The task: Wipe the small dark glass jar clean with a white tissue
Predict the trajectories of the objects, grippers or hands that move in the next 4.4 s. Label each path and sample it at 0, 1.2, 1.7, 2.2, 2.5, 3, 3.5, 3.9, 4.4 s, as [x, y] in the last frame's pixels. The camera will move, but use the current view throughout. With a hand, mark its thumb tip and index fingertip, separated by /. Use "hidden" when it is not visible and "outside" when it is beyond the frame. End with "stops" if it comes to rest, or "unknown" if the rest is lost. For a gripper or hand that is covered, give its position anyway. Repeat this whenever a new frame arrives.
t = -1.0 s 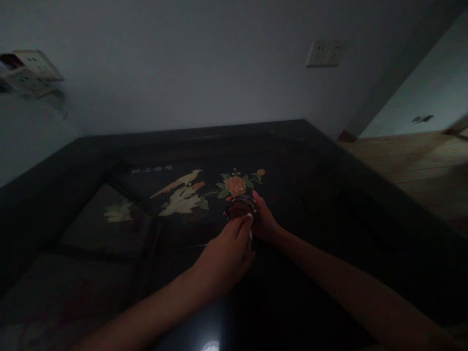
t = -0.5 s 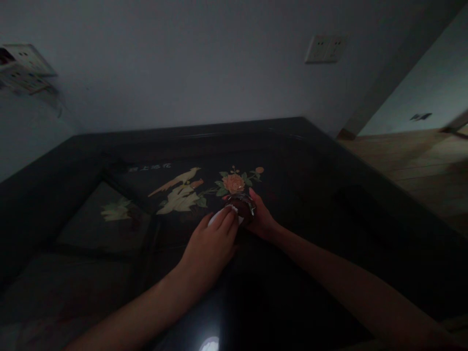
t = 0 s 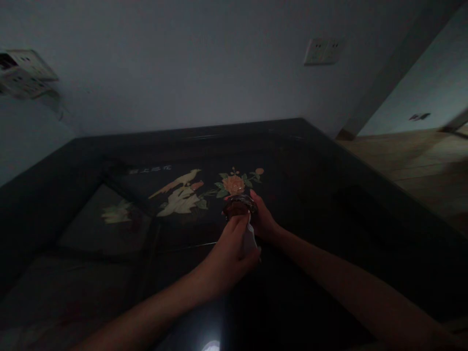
white tissue: [250, 237] [252, 238] [230, 218] [238, 217] [249, 236] [236, 215] [239, 217] [248, 225] [229, 213]
left hand: [256, 249]/[254, 216] [252, 248]/[256, 217] [237, 237]/[245, 224] [234, 237]/[246, 224] [249, 246]/[255, 217] [233, 232]/[244, 222] [236, 234]/[248, 223] [247, 238]/[257, 218] [232, 230]/[242, 218]

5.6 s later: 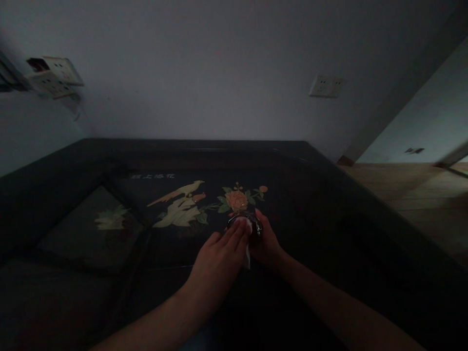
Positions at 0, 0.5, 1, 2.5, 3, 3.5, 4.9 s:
white tissue: [245, 237] [252, 245] [245, 244] [249, 248] [246, 245] [245, 240] [251, 248]
left hand: [236, 249]/[250, 232] [241, 256]/[261, 236] [240, 251]/[249, 236] [242, 250]/[251, 238] [241, 250]/[248, 238] [241, 251]/[250, 231] [247, 256]/[258, 239]

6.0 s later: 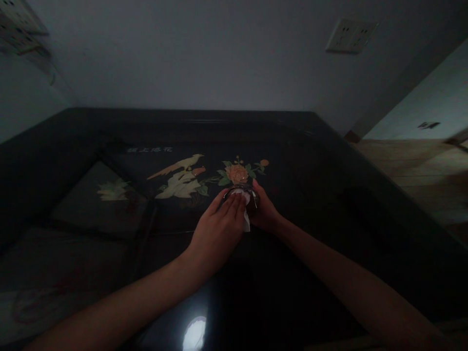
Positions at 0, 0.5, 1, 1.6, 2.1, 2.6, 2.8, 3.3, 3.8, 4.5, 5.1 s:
small dark glass jar: [243, 197] [246, 198] [243, 198] [246, 196] [245, 199] [246, 195] [245, 197] [243, 199] [243, 197] [243, 199] [256, 189]
white tissue: [244, 209] [254, 220] [244, 212] [247, 209] [251, 221] [253, 214] [251, 217] [252, 221] [235, 201] [248, 218] [236, 188]
left hand: [240, 219]/[247, 200] [247, 226]/[259, 209] [240, 219]/[245, 204] [242, 217]/[251, 198] [245, 222]/[252, 214] [248, 227]/[259, 202] [251, 226]/[258, 205] [247, 226]/[252, 214] [239, 220]/[246, 198] [246, 224]/[249, 216] [227, 197]/[238, 189]
right hand: [249, 177]/[228, 187] [251, 178]/[227, 186] [250, 179]/[225, 186] [250, 178]/[229, 184] [250, 179]/[227, 187] [253, 177]/[228, 184] [253, 179]/[228, 185] [251, 179]/[228, 187] [252, 178]/[230, 188] [251, 180]/[229, 189] [273, 173]/[254, 176]

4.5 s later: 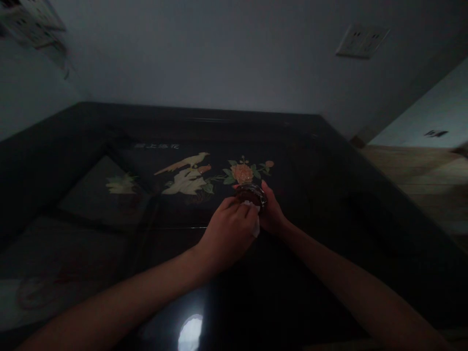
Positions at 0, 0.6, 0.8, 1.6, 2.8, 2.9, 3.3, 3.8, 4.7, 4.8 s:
small dark glass jar: [250, 198] [263, 188] [268, 190] [258, 207] [242, 237] [235, 229] [221, 212] [224, 215] [230, 226] [231, 224]
white tissue: [254, 216] [244, 186] [239, 192] [245, 234] [238, 211] [241, 208] [240, 221] [244, 223] [256, 222] [254, 224]
left hand: [252, 222]/[256, 215] [235, 194]/[246, 187] [230, 205]/[243, 196] [237, 224]/[238, 206] [240, 247]/[244, 216] [230, 231]/[240, 212] [206, 203]/[226, 201] [211, 207]/[229, 205] [222, 223]/[231, 208] [222, 223]/[231, 208]
right hand: [259, 179]/[237, 187] [281, 173]/[262, 175] [286, 176]/[269, 177] [277, 200]/[269, 188] [262, 220]/[240, 214] [267, 205]/[251, 201] [240, 204]/[244, 192] [244, 192]/[249, 202] [257, 205]/[248, 215] [254, 209]/[241, 205]

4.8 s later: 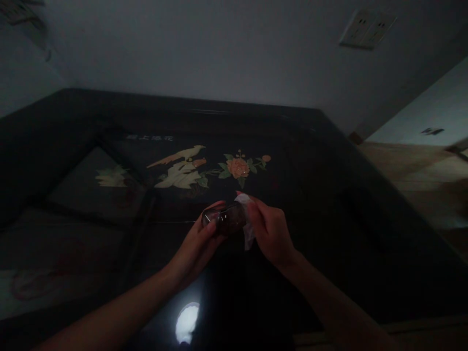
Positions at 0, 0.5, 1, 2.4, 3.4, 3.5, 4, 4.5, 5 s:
small dark glass jar: [224, 218] [216, 210] [219, 220] [223, 218] [221, 217] [222, 217] [223, 221] [225, 225] [219, 218]
white tissue: [247, 218] [237, 220] [239, 218] [241, 213] [240, 214] [241, 214] [240, 214] [242, 212] [235, 220]
left hand: [214, 218]/[224, 203] [202, 204]/[224, 198] [214, 219]/[227, 207] [231, 233]/[229, 202] [231, 230]/[227, 206] [231, 230]/[228, 206] [235, 243]/[225, 206] [235, 249]/[228, 209] [230, 232]/[222, 205]
right hand: [248, 203]/[235, 199] [252, 202]/[231, 195] [248, 215]/[241, 207] [243, 211]/[235, 193] [235, 212]/[235, 197] [236, 213]/[234, 195] [236, 219]/[233, 197] [240, 218]/[233, 195] [243, 212]/[233, 188]

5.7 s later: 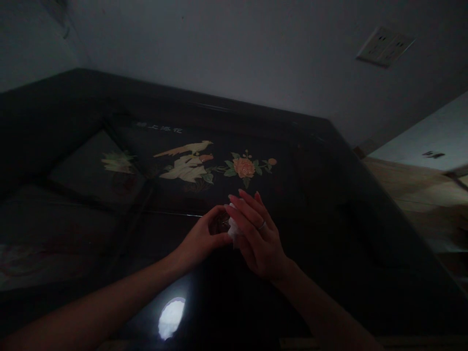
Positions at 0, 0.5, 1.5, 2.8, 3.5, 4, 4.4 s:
small dark glass jar: [222, 223] [229, 226] [227, 229] [237, 231] [229, 226] [236, 226] [238, 228]
white tissue: [233, 228] [248, 226] [240, 232] [257, 226] [243, 227] [255, 219] [256, 217]
left hand: [238, 237]/[236, 213] [244, 252]/[238, 211] [247, 254]/[238, 217] [246, 258]/[241, 217] [247, 248]/[238, 214] stops
right hand: [237, 236]/[225, 207] [259, 212]/[240, 195] [251, 226]/[231, 212] [263, 209]/[240, 212] [250, 223]/[236, 207] [259, 201]/[237, 204] [263, 205]/[240, 205]

